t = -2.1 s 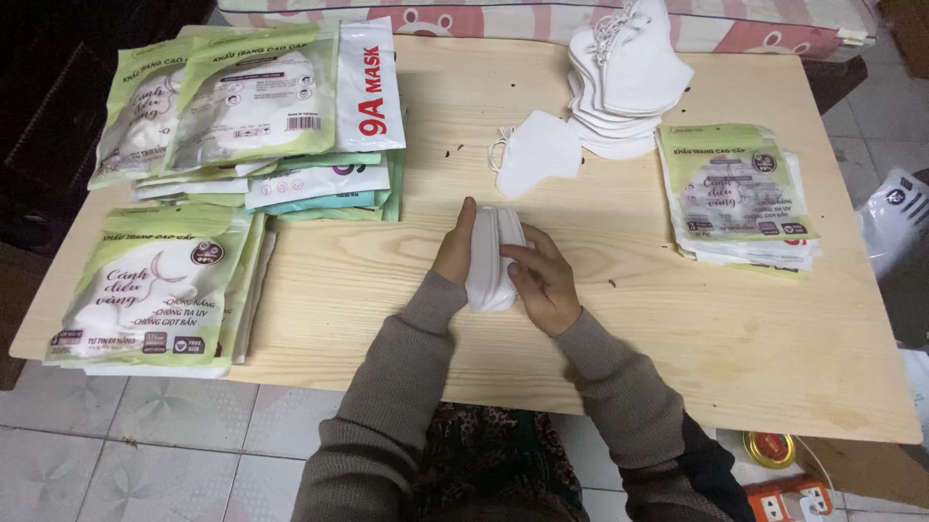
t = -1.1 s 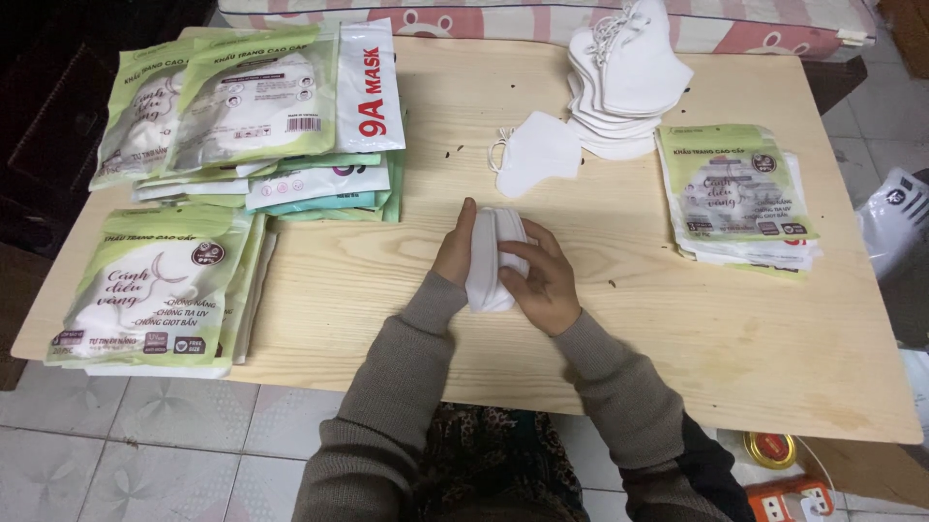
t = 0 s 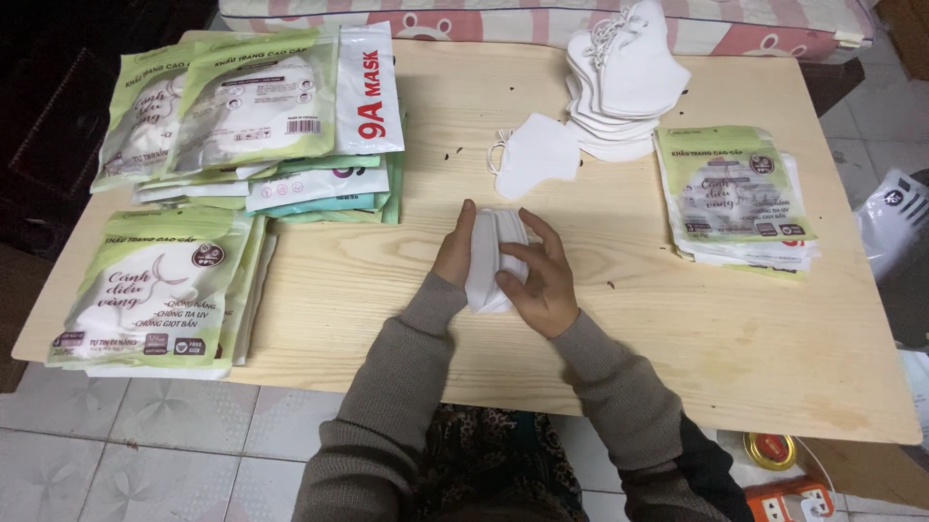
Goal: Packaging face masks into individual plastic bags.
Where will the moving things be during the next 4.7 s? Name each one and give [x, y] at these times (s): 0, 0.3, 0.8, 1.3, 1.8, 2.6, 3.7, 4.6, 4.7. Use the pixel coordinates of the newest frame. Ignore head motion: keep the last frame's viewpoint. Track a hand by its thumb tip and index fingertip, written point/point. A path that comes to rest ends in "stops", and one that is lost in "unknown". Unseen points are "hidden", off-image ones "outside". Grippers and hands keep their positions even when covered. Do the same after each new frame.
stack of white face masks: [493, 260] [495, 259] [531, 222] [503, 219] [497, 217] [408, 278] [642, 306] [645, 300] [640, 299]
green plastic mask bag: [727, 183] [727, 183] [727, 183] [727, 183] [732, 189] [533, 291] [450, 299] [439, 296] [431, 308]
left hand: [472, 198]/[488, 220] [477, 199]/[471, 216] [500, 229]/[521, 256] [501, 241]/[500, 214] [499, 236]/[494, 212] [426, 303]/[411, 282] [383, 362]/[389, 344] [504, 323]/[507, 308] [506, 346]/[500, 322]
right hand: [500, 272]/[503, 244] [503, 274]/[537, 214] [563, 231]/[575, 213] [688, 218]/[691, 201] [753, 250]/[745, 247] [489, 340]/[482, 302] [661, 325]/[675, 294] stops

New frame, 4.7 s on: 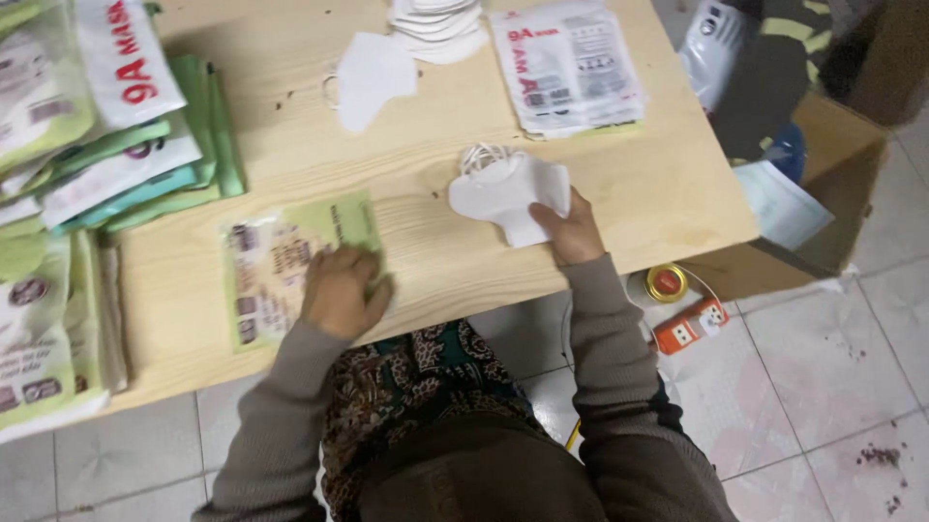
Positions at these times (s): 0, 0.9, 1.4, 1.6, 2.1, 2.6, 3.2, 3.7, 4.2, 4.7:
stack of white face masks: [508, 194] [478, 266] [400, 340] [393, 341] [403, 357] [396, 286] [410, 280] [361, 270] [341, 264] hidden
green plastic mask bag: [300, 268] [278, 276] [328, 269] [315, 262] [330, 279] [332, 234] [324, 268] [348, 269] [364, 274] [369, 287]
left hand: [391, 280]/[382, 260] [340, 286]/[340, 264] [358, 285]/[360, 269] [356, 285]/[360, 268] [285, 277]/[289, 259] [357, 269]/[350, 248] [380, 267]/[372, 242] [400, 280]/[402, 254] [439, 345]/[420, 269] [338, 330]/[336, 303]
right hand: [530, 210]/[539, 179] [500, 267]/[489, 231] [422, 324]/[364, 278] [417, 319]/[358, 286] [416, 333]/[366, 322] [430, 277]/[422, 246] [409, 283]/[402, 259] [407, 291]/[404, 266] [410, 272]/[415, 281] [426, 264]/[439, 211]

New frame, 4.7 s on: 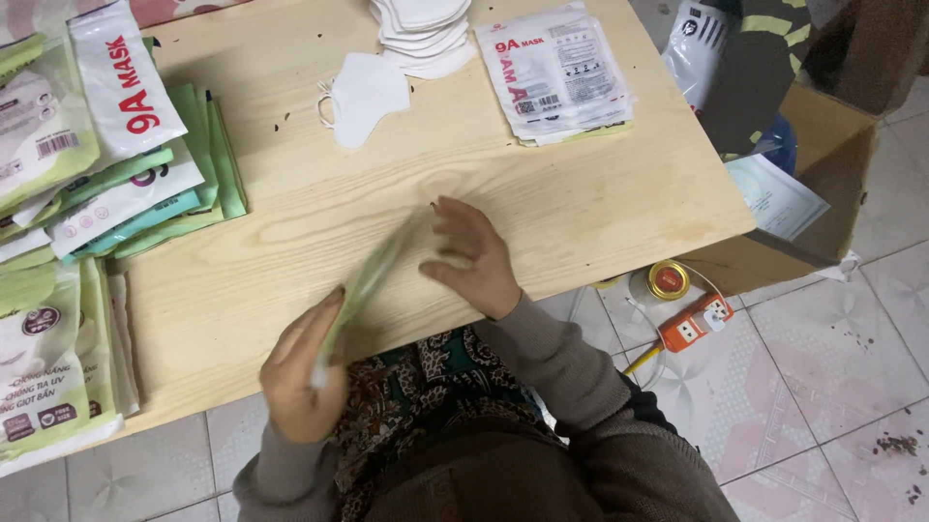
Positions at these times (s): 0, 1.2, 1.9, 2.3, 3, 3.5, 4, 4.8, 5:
stack of white face masks: hidden [402, 294] [329, 279] [367, 308] [62, 389] outside outside stops
green plastic mask bag: [370, 290] [400, 269] [305, 257] [349, 286] [39, 377] outside stops
white face mask: [367, 96] [367, 96] [367, 96] [367, 96] [367, 96] [367, 96] [359, 91] [351, 149] [351, 147]
left hand: [342, 333]/[339, 307] [341, 336]/[337, 323] [311, 284]/[306, 290] [341, 325]/[329, 320] [238, 432]/[242, 424] [274, 418]/[280, 406] [257, 294]/[265, 281] [310, 177]/[320, 175] [311, 178]/[321, 177]
right hand: [424, 266]/[434, 213] [447, 221]/[441, 215] [396, 300]/[398, 293] [378, 299]/[370, 263] [60, 375]/[73, 351] outside [341, 128]/[343, 116] [406, 86]/[420, 75] outside

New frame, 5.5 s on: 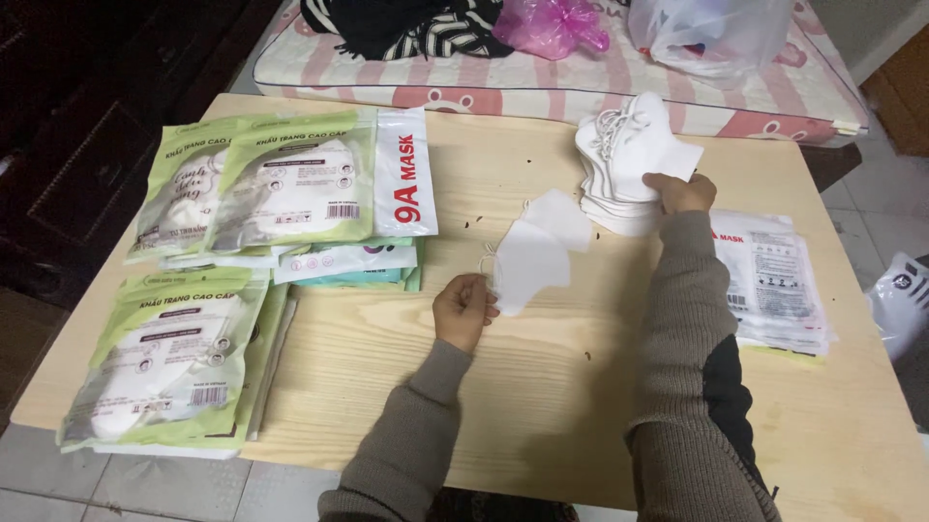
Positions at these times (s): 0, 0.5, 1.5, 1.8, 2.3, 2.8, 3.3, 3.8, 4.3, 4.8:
white face mask: [528, 265] [523, 263] [523, 263] [523, 263] [523, 263] [510, 264] [535, 228] [609, 282] stops
white face mask: [559, 218] [559, 218] [559, 218] [559, 218] [559, 218] [559, 218] [552, 221] [546, 224] [517, 227] [537, 301]
bunch of white face masks: [643, 148] [640, 146] [512, 304] [510, 302] [560, 282] [582, 309] stops
left hand: [481, 281]/[487, 281] [479, 280]/[479, 277] [516, 288]/[511, 271] [511, 284]/[501, 260] [469, 269]/[464, 258] [462, 271]/[458, 260] [461, 275]/[459, 265] [468, 276]/[465, 265] [467, 273]/[467, 266] [498, 290]/[480, 276]
right hand: [643, 175]/[674, 177] [657, 159]/[681, 151] [555, 285]/[557, 247] [556, 279]/[561, 247] [607, 258]/[621, 237] [504, 259]/[521, 226] [556, 242]/[578, 198] [555, 236]/[561, 218] [530, 240]/[531, 222] [563, 319]/[572, 297]

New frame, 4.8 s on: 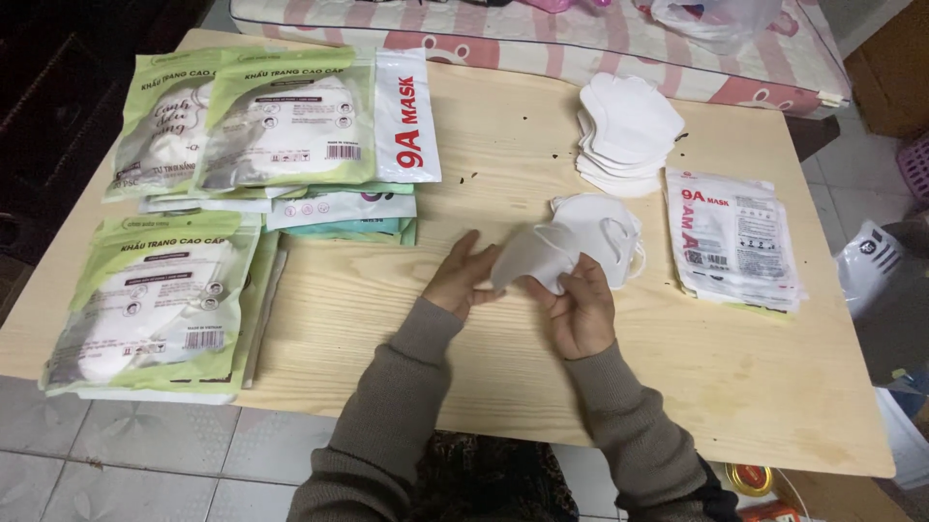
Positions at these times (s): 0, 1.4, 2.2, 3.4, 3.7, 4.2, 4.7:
white face mask: [599, 235] [574, 260] [510, 277] [494, 274] [489, 272] [476, 275] hidden
white face mask: [534, 257] [494, 284] [459, 309] hidden hidden hidden hidden
white face mask: hidden hidden hidden [571, 259] [570, 266] [541, 272] [495, 275]
left hand: [495, 246]/[474, 233] [473, 251]/[480, 237] [466, 249]/[464, 216] [460, 247]/[465, 234] [457, 246]/[463, 234] [460, 244]/[466, 232] [473, 245]/[478, 228]
right hand: [559, 276]/[569, 254] [596, 231]/[604, 216] [542, 252]/[547, 244] [587, 234]/[599, 222] [591, 228]/[605, 214] [572, 231]/[579, 213] [520, 243]/[530, 228]

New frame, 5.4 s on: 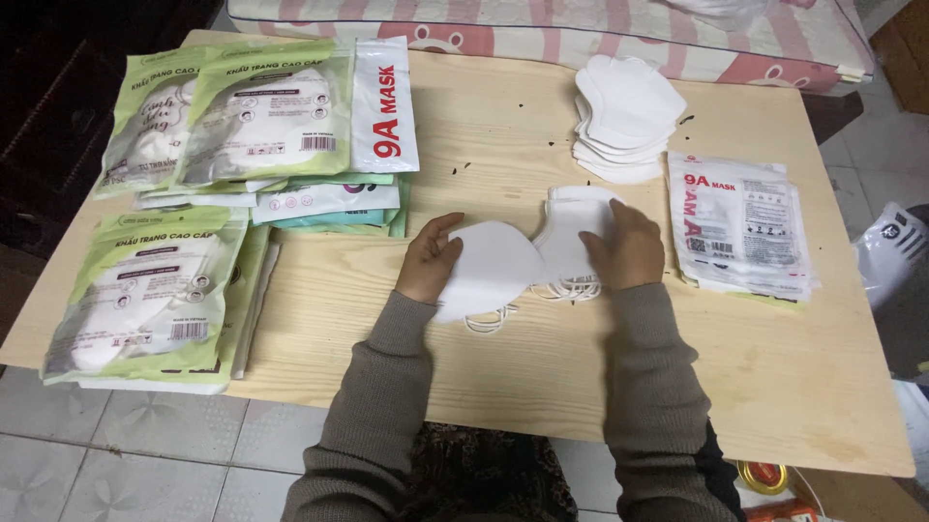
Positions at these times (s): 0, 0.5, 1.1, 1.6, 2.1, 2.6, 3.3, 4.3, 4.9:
white face mask: [575, 236] [576, 237] [595, 206] [498, 274] [495, 273] [492, 273] [474, 276] hidden hidden
white face mask: hidden hidden hidden hidden hidden [575, 233] [563, 242] [494, 276] [493, 275]
left hand: [458, 241]/[460, 215] [457, 243]/[460, 219] [457, 243]/[459, 220] [462, 246]/[459, 214] [466, 247]/[465, 218] [465, 242]/[473, 228] stops
right hand: [587, 230]/[610, 199] [585, 237]/[621, 197] [654, 204]/[659, 201] [531, 242]/[535, 231] [547, 232]/[551, 224] [575, 238]/[623, 197] [595, 217]/[608, 210] [581, 227]/[610, 201] [583, 234]/[615, 197]

